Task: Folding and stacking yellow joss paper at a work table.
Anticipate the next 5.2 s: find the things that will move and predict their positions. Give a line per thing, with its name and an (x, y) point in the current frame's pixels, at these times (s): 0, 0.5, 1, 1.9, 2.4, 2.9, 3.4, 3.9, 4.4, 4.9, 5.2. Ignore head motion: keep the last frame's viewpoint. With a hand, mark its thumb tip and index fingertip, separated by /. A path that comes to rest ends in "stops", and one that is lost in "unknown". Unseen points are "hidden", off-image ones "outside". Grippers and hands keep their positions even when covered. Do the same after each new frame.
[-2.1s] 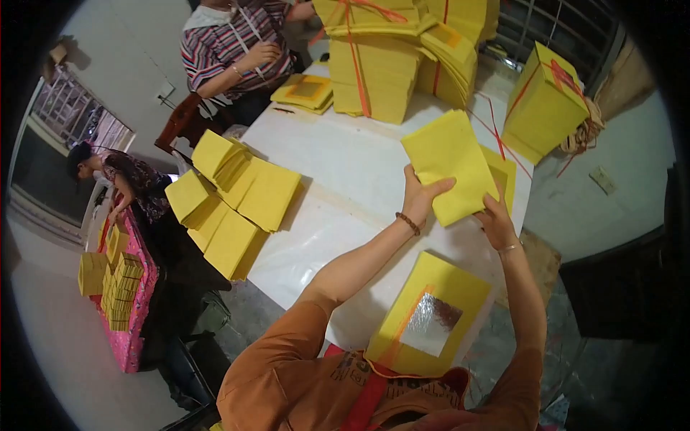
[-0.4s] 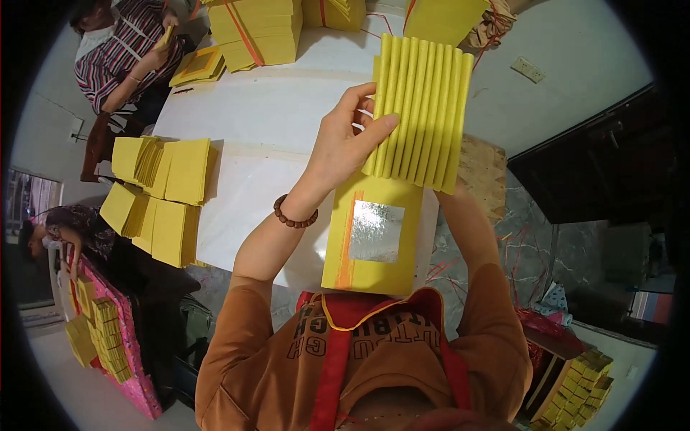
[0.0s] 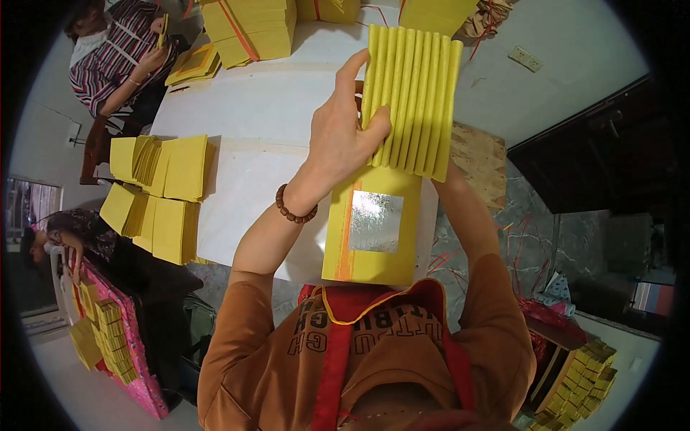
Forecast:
stack of folded yellow joss paper: (410, 102) (403, 104) (398, 103) (324, 76) (330, 54) (345, 54) (349, 53) (334, 52) stops
yellow sheet with foil patch: hidden hidden hidden (394, 75) (397, 79) (414, 88) (413, 86) (413, 85) (413, 85) (416, 89) (412, 85)
left hand: (383, 111)/(363, 62) (385, 112)/(366, 70) (392, 114)/(361, 68) (306, 75)/(317, 73) (321, 59)/(311, 64) (338, 58)/(322, 72) (343, 56)/(325, 71) (329, 54)/(313, 72) (330, 51)/(318, 73) (336, 52)/(316, 72) (336, 44)/(311, 71)
right hand: (427, 80)/(386, 69) (425, 81)/(384, 84) (430, 88)/(382, 78) (388, 91)/(389, 89) (395, 103)/(402, 86) (409, 120)/(413, 104) (409, 121)/(413, 104) unknown

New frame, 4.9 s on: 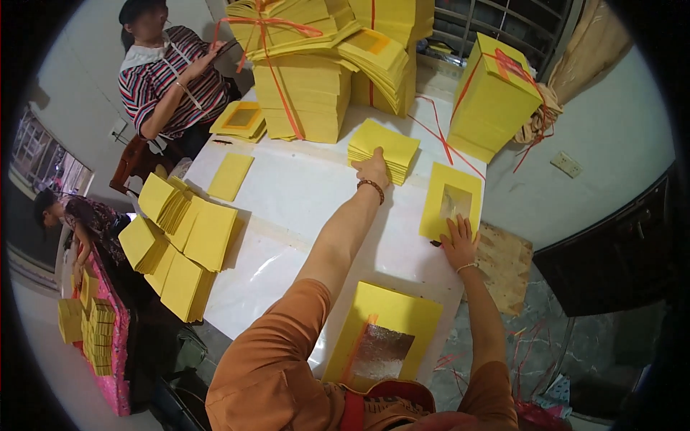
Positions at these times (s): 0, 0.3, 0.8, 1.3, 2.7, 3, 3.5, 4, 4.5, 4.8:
yellow sheet with foil patch: (453, 205) (449, 200) (454, 212) (447, 236) stops
left hand: (380, 148)/(356, 164) (381, 141)/(351, 162) (357, 166)/(344, 172) (326, 281)/(341, 278) (340, 399)/(354, 358) (342, 400)/(354, 359) (336, 392)/(352, 374) (339, 381)/(341, 373) (339, 369)/(341, 368) (341, 369)/(341, 369)
right hand: (443, 238)/(449, 221) (439, 236)/(448, 217) (457, 254)/(468, 230) (444, 331)/(446, 304) (403, 379)/(393, 356) (403, 380)/(393, 356) (402, 376)/(390, 360) (414, 372)/(394, 358) (420, 366)/(396, 355) (413, 370)/(399, 353)

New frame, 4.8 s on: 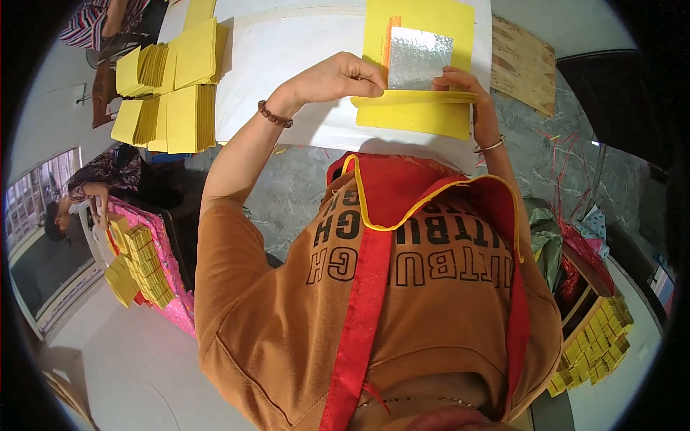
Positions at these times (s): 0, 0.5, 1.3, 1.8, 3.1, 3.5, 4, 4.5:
yellow joss paper packet: (418, 61) (420, 59) (420, 64) (420, 53) (423, 52) (421, 46) outside outside
left hand: (380, 92)/(381, 98) (381, 88)/(378, 96) (365, 100)/(387, 91) (377, 59)/(374, 66) (410, 101)/(432, 76) (406, 82)/(428, 59) outside outside
right hand: (468, 92)/(444, 80) (441, 127)/(443, 73) (459, 115)/(450, 96) (454, 77)/(467, 57) (437, 128)/(435, 93) (480, 92)/(467, 64) (466, 98)/(467, 72) (463, 99)/(463, 79)

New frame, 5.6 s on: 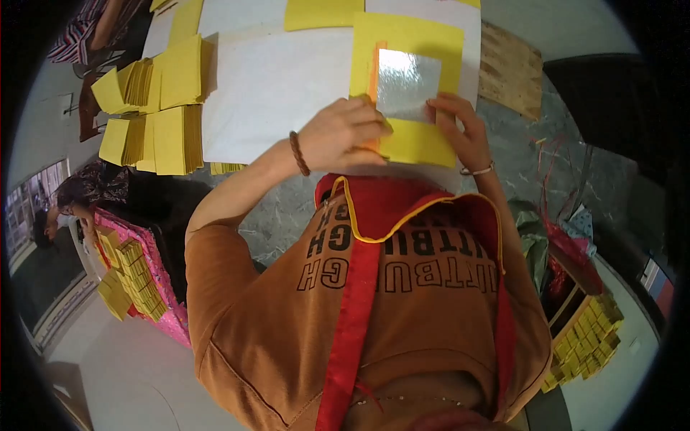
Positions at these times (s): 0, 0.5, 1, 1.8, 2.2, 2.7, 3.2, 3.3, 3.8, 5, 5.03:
yellow joss paper packet: (408, 86) (408, 87) (406, 85) (408, 91) (408, 93) (405, 83) (409, 62) (410, 58) (407, 56) (415, 21) (401, 1)
left hand: (379, 162)/(389, 132) (378, 126)/(379, 126) (378, 117)/(378, 122) (374, 135)/(391, 117) (369, 126)/(387, 97) (353, 113)/(378, 99) (363, 72)/(360, 71) (364, 65)/(360, 69) (361, 62)/(351, 36) (365, 41)/(397, 18) (350, 23)/outside
right hand: (440, 118)/(435, 105) (463, 106)/(436, 104) (441, 133)/(437, 104) (435, 142)/(430, 118) (434, 149)/(431, 112) (443, 124)/(434, 107) (442, 87)/(444, 82) (442, 80)/(446, 75) (439, 81)/(454, 61) (429, 120)/(470, 67) (430, 121)/(471, 67)

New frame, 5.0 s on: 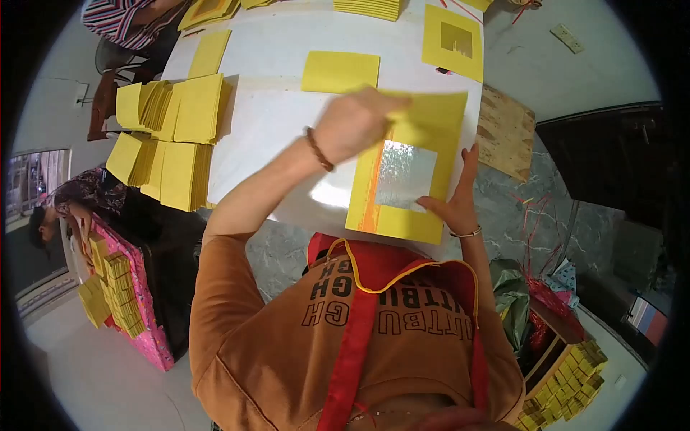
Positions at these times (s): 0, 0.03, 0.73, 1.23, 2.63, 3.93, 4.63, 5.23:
yellow joss paper packet: (423, 112) (414, 94) (343, 75) (341, 74) (336, 79) stops
left hand: (375, 118)/(406, 99) (363, 100)/(398, 81) (341, 96)/(350, 74) (347, 86)/(349, 70) (359, 223)/(379, 218) (356, 206)/(357, 203) (358, 184)/(361, 152) (355, 189)/(353, 185)

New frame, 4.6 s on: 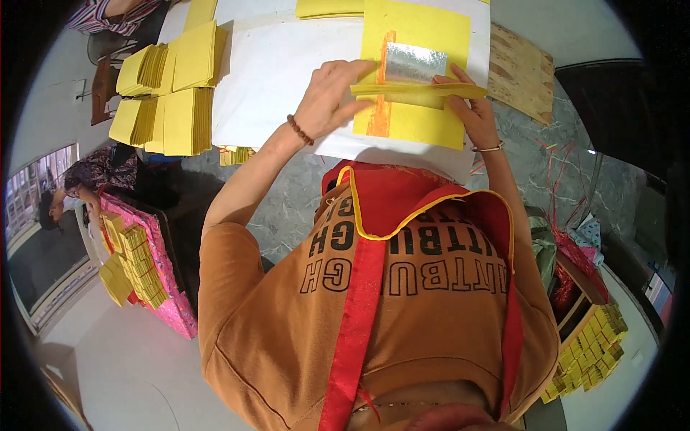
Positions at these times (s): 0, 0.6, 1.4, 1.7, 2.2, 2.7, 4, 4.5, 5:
yellow joss paper packet: (415, 70) (419, 85) (417, 72) (414, 75) (416, 74) outside outside (329, 4) (329, 4)
left hand: (364, 91)/(364, 56) (361, 97)/(360, 94) (385, 78)/(399, 55) (407, 138)/(419, 97) (399, 112)/(424, 85) outside (340, 19)/outside (379, 132)/(390, 102) (376, 95)/(377, 97)
right hand: (450, 99)/(441, 82) (451, 123)/(450, 113) (451, 101)/(453, 82) (446, 106)/(450, 89) (430, 144)/(433, 117) (476, 125)/(474, 90) (449, 127)/(441, 104) (454, 107)/(438, 97) (455, 116)/(446, 92)

